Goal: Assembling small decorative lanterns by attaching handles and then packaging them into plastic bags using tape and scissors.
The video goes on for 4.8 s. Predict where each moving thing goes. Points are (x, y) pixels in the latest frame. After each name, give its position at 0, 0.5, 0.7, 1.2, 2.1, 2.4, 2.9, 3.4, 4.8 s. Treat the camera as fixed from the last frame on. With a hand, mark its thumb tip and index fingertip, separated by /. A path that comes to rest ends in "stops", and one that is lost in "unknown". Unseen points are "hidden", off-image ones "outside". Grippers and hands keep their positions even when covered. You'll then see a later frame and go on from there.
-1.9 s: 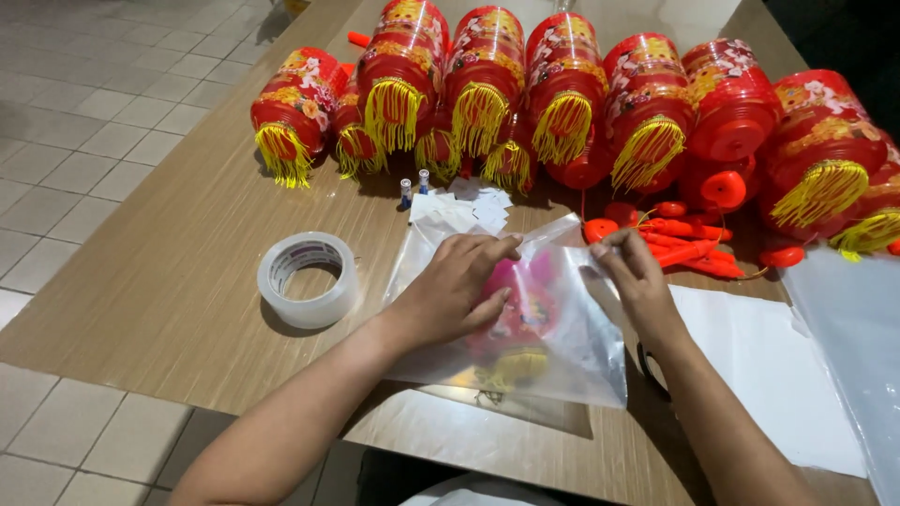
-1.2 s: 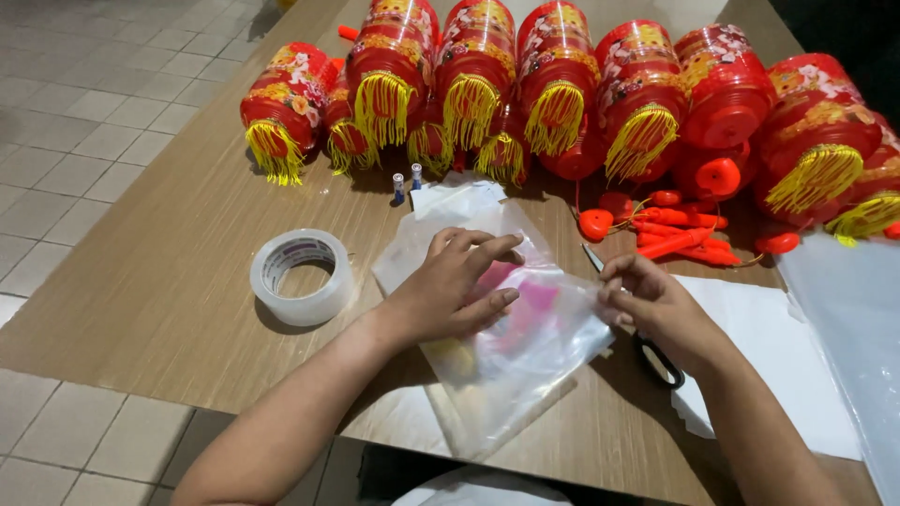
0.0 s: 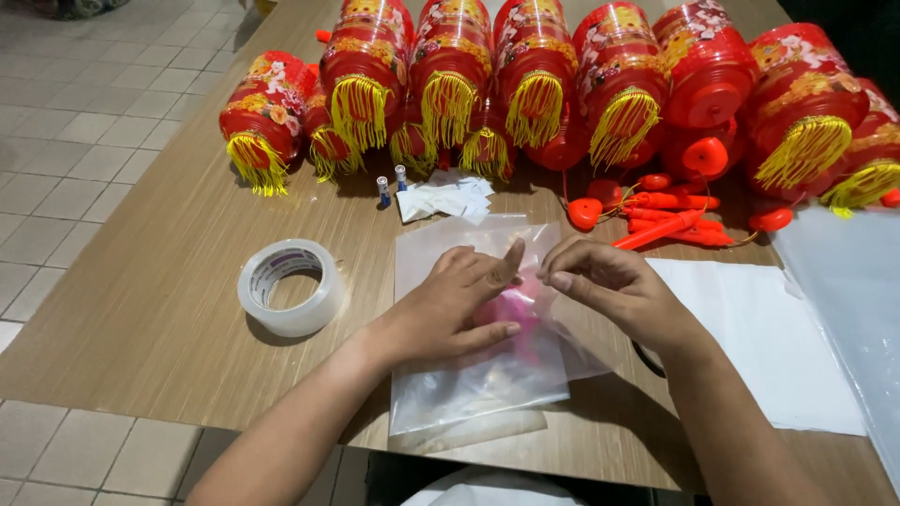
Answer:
clear plastic bag with a small red lantern inside: (489, 326) (487, 326) (489, 328) (490, 327) (490, 327) (490, 328) (491, 329) (492, 329) (528, 334)
left hand: (517, 333)/(532, 253) (498, 345)/(506, 238) (501, 343)/(523, 289) (506, 347)/(520, 290) (506, 344)/(507, 291) (505, 342)/(515, 293) (511, 344)/(522, 280) (512, 339)/(523, 275) (391, 212)/(411, 195)
right hand: (555, 279)/(542, 284) (573, 299)/(578, 248) (573, 299)/(569, 258) (547, 281)/(556, 289) (534, 286)/(551, 291) (529, 294)/(545, 299) (531, 303)/(530, 300) (525, 304)/(551, 292) (615, 291)/(610, 300)

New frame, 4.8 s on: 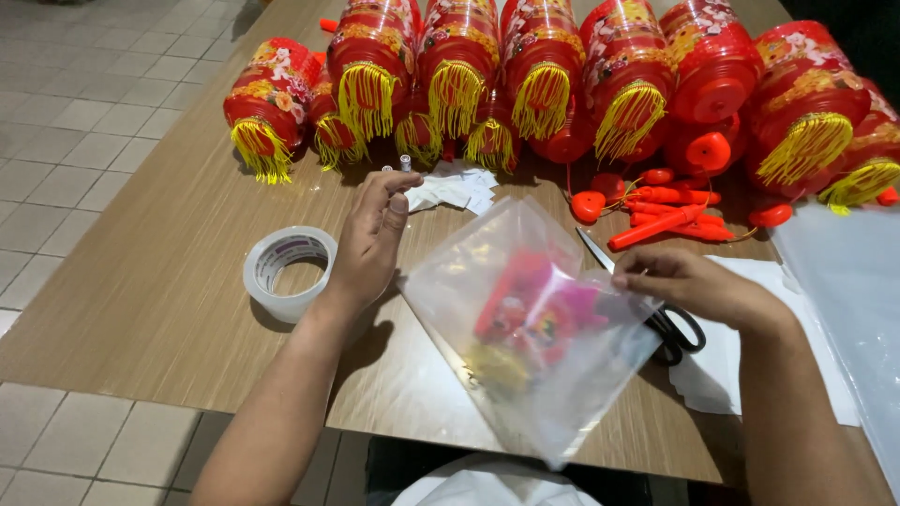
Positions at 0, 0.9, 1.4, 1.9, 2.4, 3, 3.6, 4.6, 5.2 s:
clear plastic bag with a small red lantern inside: (532, 323) (563, 317) (564, 315) (566, 315) (563, 302) stops
bunch of white paper slips: (433, 193) (437, 193) (410, 231) (382, 225) stops
left hand: (402, 197)/(420, 181) (403, 201)/(423, 183) (388, 223)/(406, 194) (430, 191)/(446, 173) (445, 203)/(457, 197) (482, 196)/(484, 181) (453, 163)/(451, 147) (392, 181)/(399, 159) (394, 183)/(405, 154)
right hand: (619, 281)/(613, 290) (654, 225)/(657, 222) (671, 220)/(675, 218) (674, 214)/(679, 213) (683, 206)/(687, 204) (689, 212)/(696, 204) stops

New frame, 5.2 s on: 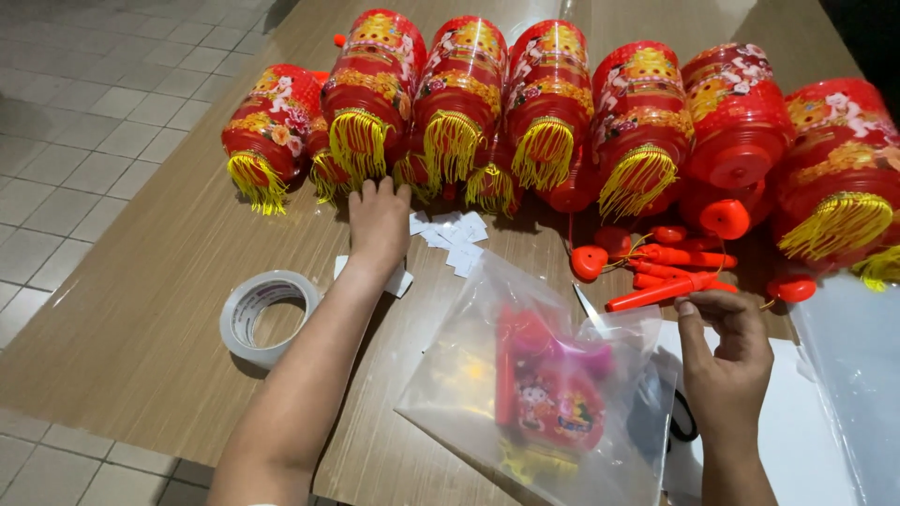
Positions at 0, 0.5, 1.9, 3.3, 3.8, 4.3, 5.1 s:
clear plastic bag with a small red lantern inside: (543, 388) (543, 386) (544, 441) (531, 408) (545, 416) (546, 424) (533, 428)
small white paper label: hidden hidden (559, 400) (557, 413) (569, 416) (578, 432) (578, 432)
left hand: (389, 222)/(403, 193) (407, 232)/(417, 229) (551, 373)/(530, 384) (524, 407)/(533, 332) (541, 402)/(558, 353) (554, 427)/(563, 384) (304, 347)/(294, 340)
right hand: (686, 306)/(696, 300) (689, 304)/(700, 301) (605, 413)/(598, 377) (561, 395)/(571, 363) (577, 395)/(581, 370) (631, 406)/(626, 381) outside

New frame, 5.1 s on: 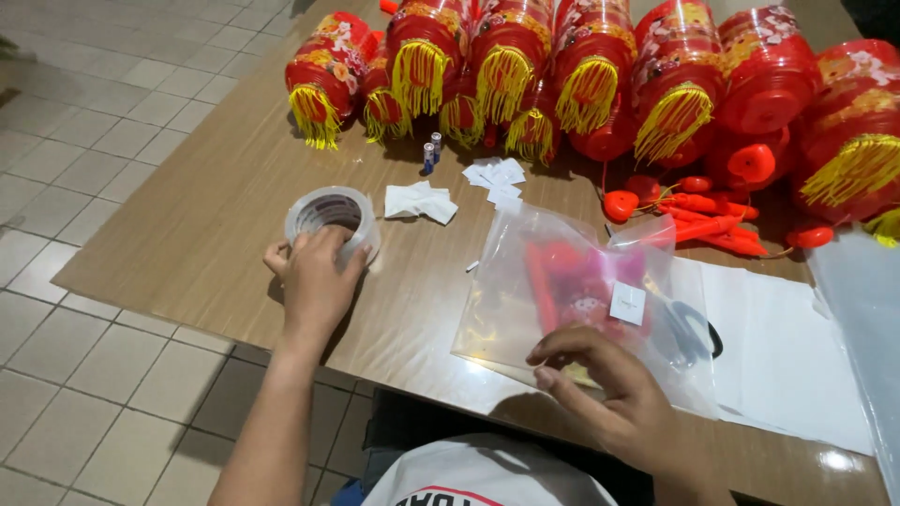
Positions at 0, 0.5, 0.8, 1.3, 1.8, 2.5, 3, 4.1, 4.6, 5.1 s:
roll of clear tape: (332, 228) (432, 283) (426, 312) (414, 309) (423, 309) (422, 307) (415, 300) (404, 317) (400, 318) (408, 318)
black-handled scissors: (675, 312) (675, 312) (675, 312) (675, 312) (675, 312) (675, 312) (830, 308) (516, 289) (528, 291) (697, 223)
left hand: (364, 249)/(355, 244) (427, 321)/(418, 315) (401, 312)/(388, 304) (414, 261)/(417, 269) (424, 274)/(427, 266) (431, 288)/(431, 258) (425, 276)/(426, 248) (428, 294)/(436, 266) (423, 297)/(425, 225) (423, 341)/(387, 219)
right hand: (546, 376)/(538, 361) (456, 324)/(457, 290) (435, 334)/(429, 315) (422, 334)/(414, 308) (758, 299)/(753, 277) (701, 334)/(698, 312) (774, 357)/(824, 302) (546, 317)/(557, 297) (558, 319)/(559, 292) (676, 267)/(727, 229)

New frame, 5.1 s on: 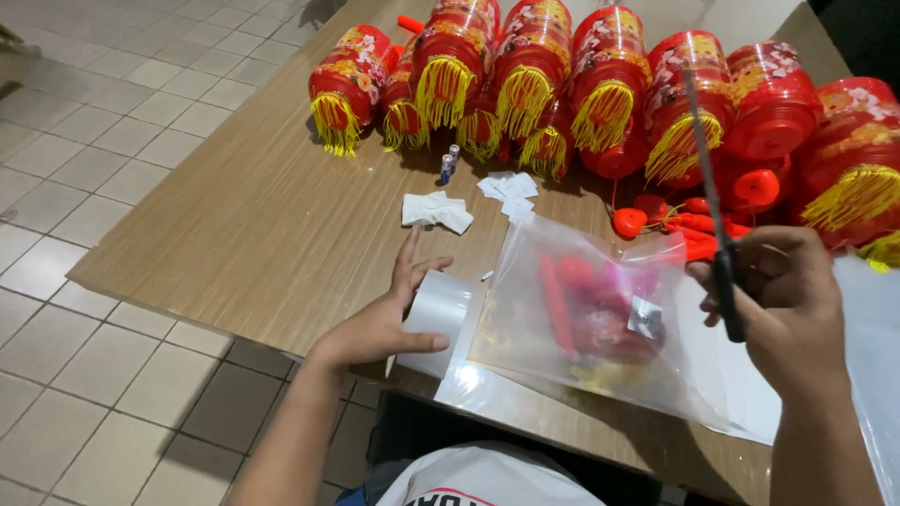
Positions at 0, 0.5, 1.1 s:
roll of clear tape: (435, 322) (380, 257) (361, 238)
black-handled scissors: (721, 239) (759, 344) (738, 347)
left hand: (447, 344)/(413, 225) (409, 276)/(355, 167) (420, 243)/(376, 146)
right hand: (694, 280)/(744, 246) (756, 370)/(774, 359) (733, 371)/(748, 358)

